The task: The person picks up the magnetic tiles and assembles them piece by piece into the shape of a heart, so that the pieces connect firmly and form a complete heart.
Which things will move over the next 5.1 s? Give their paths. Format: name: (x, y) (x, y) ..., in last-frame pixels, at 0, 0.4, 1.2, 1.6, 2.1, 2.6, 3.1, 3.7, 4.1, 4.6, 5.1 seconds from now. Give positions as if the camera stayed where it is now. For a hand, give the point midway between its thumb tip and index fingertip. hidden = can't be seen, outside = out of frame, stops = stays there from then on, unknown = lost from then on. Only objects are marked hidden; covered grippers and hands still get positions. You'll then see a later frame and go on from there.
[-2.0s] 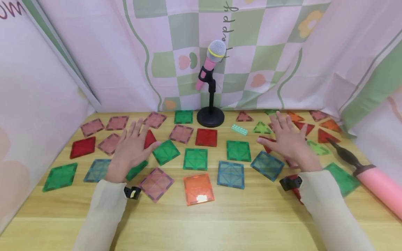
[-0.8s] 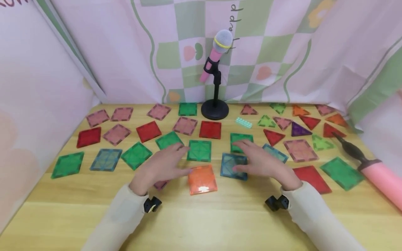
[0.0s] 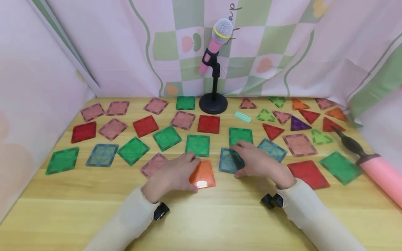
blue square magnetic tile: (232, 161) (231, 167) (231, 170) stops
green square magnetic tile: (241, 137) (241, 137) (240, 139) (235, 142) (228, 148) stops
red square magnetic tile: (209, 124) (209, 124) (209, 124) (209, 124) (209, 124) (209, 124) (208, 124) (207, 124) (210, 122) (218, 118) (223, 124)
left hand: (208, 175) (210, 174) (211, 168) stops
right hand: (240, 162) (239, 168) (242, 146) (237, 153) (232, 165) (232, 162) (220, 125) (216, 124) (220, 121) (226, 119) (227, 124)

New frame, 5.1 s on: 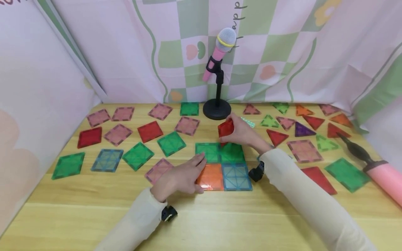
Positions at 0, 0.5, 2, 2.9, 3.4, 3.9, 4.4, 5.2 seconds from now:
pink square magnetic tile: (160, 172) (160, 172) (167, 175) (169, 170) (182, 152) (201, 136) (207, 135) (206, 136)
right hand: (231, 129) (238, 130) (242, 132) stops

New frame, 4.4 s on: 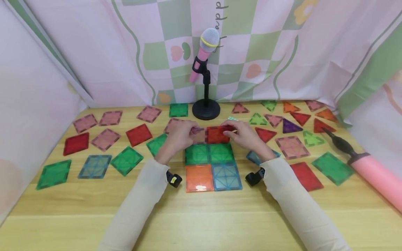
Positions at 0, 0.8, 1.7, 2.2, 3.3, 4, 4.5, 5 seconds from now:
green square magnetic tile: (156, 145) (156, 145) (162, 146) (165, 147) (182, 148) stops
left hand: (204, 134) (200, 135) (175, 141) (175, 145) (191, 144) (193, 144) (187, 140) (190, 127)

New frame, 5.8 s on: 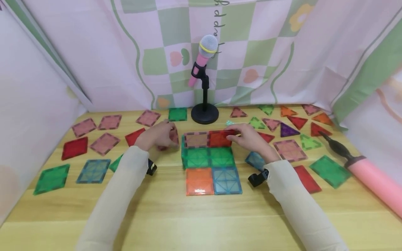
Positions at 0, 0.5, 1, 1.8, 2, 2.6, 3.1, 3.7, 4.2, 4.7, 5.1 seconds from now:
orange square magnetic tile: (200, 181) (200, 181) (200, 181) (203, 183) (203, 184) (199, 178) (183, 156) (189, 143) stops
blue square magnetic tile: (227, 181) (227, 181) (227, 181) (230, 180) (230, 180) (226, 178) (200, 173) (189, 164) stops
green square magnetic tile: (199, 158) (199, 158) (199, 158) (199, 160) (199, 159) (199, 155) (201, 143) (211, 141) stops
green square magnetic tile: (222, 157) (222, 157) (222, 157) (223, 157) (222, 156) (222, 155) (217, 157) (213, 162) stops
red square magnetic tile: (220, 139) (221, 138) (221, 138) (221, 139) (220, 139) (222, 137) (225, 141) (228, 152) stops
pink square magnetic tile: (197, 139) (197, 139) (197, 139) (197, 142) (196, 142) (198, 137) (208, 128) (223, 131) stops
green square magnetic tile: (184, 152) (184, 152) (184, 152) (185, 153) (184, 152) (185, 146) (191, 128) (210, 126) stops
pink square magnetic tile: (172, 137) (167, 146) (177, 172) (182, 176) (185, 180) (183, 170) (174, 140) (188, 127) stops
green square magnetic tile: (117, 165) (117, 165) (117, 165) (117, 165) (117, 165) (117, 165) (117, 165) (117, 165) (117, 165) (128, 165) (129, 162)
left hand: (186, 139) (181, 140) (187, 166) (193, 171) (195, 175) (191, 166) (176, 140) (190, 122) (188, 123) (145, 146) (140, 161)
right hand: (234, 135) (233, 134) (233, 134) (233, 134) (233, 135) (234, 133) (237, 140) (233, 153) stops

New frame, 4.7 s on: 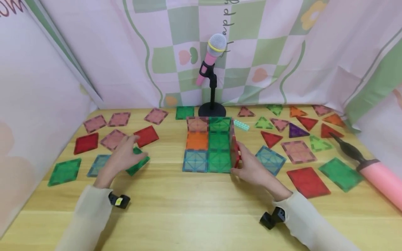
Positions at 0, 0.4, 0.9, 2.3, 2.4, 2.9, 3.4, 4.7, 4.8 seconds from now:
green square magnetic tile: (136, 161) (137, 158) (141, 162) (184, 133) stops
red square magnetic tile: (146, 136) (146, 136) (146, 136) (146, 136) (146, 136) (146, 136) (148, 136) (163, 145) (166, 148)
left hand: (153, 144) (148, 157) (152, 158) (192, 129) (192, 129) (187, 131) (160, 132) (175, 139) (177, 142)

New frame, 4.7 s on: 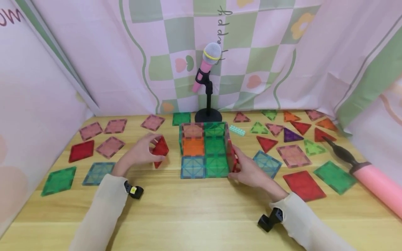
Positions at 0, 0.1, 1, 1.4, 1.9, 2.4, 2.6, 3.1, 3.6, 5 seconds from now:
orange square magnetic tile: (193, 147) (193, 147) (193, 147) (193, 147) (193, 147) (193, 147) (195, 146) (207, 148) (216, 153) (215, 152)
blue square magnetic tile: (193, 167) (193, 167) (193, 167) (193, 167) (193, 167) (192, 167) (188, 165) (187, 157) (193, 155) (194, 155)
green square magnetic tile: (215, 146) (215, 146) (215, 146) (215, 146) (215, 146) (214, 147) (217, 151) (217, 162) (219, 167) (219, 167)
green square magnetic tile: (217, 167) (217, 167) (217, 167) (217, 167) (217, 167) (216, 167) (212, 171) (197, 172) (195, 170) (194, 169)
red square magnetic tile: (232, 158) (232, 157) (233, 157) (232, 157) (232, 158) (231, 159) (227, 167) (207, 180) (196, 182) (196, 182)
pink square magnetic tile: (227, 135) (227, 135) (227, 135) (227, 135) (227, 135) (227, 137) (230, 144) (230, 168) (226, 180) (225, 180)
green square magnetic tile: (215, 130) (215, 130) (215, 130) (215, 130) (215, 130) (214, 130) (220, 134) (230, 149) (235, 161) (236, 161)
pink square magnetic tile: (193, 130) (193, 130) (193, 130) (193, 130) (193, 130) (192, 131) (198, 130) (218, 134) (230, 142) (229, 141)
green square magnetic tile: (181, 139) (181, 139) (181, 139) (181, 139) (181, 139) (178, 136) (181, 134) (201, 132) (214, 136) (215, 135)
red square magnetic tile: (160, 151) (163, 153) (180, 160) (179, 159) (180, 159) (178, 159) (175, 153) (181, 140) (192, 137) (193, 138)
left hand: (171, 145) (174, 148) (189, 157) (189, 153) (189, 152) (187, 152) (184, 151) (184, 143) (191, 139) (192, 123)
right hand: (237, 158) (237, 158) (237, 158) (237, 158) (244, 141) (230, 122) (236, 127) (244, 148) (243, 160) (242, 158)

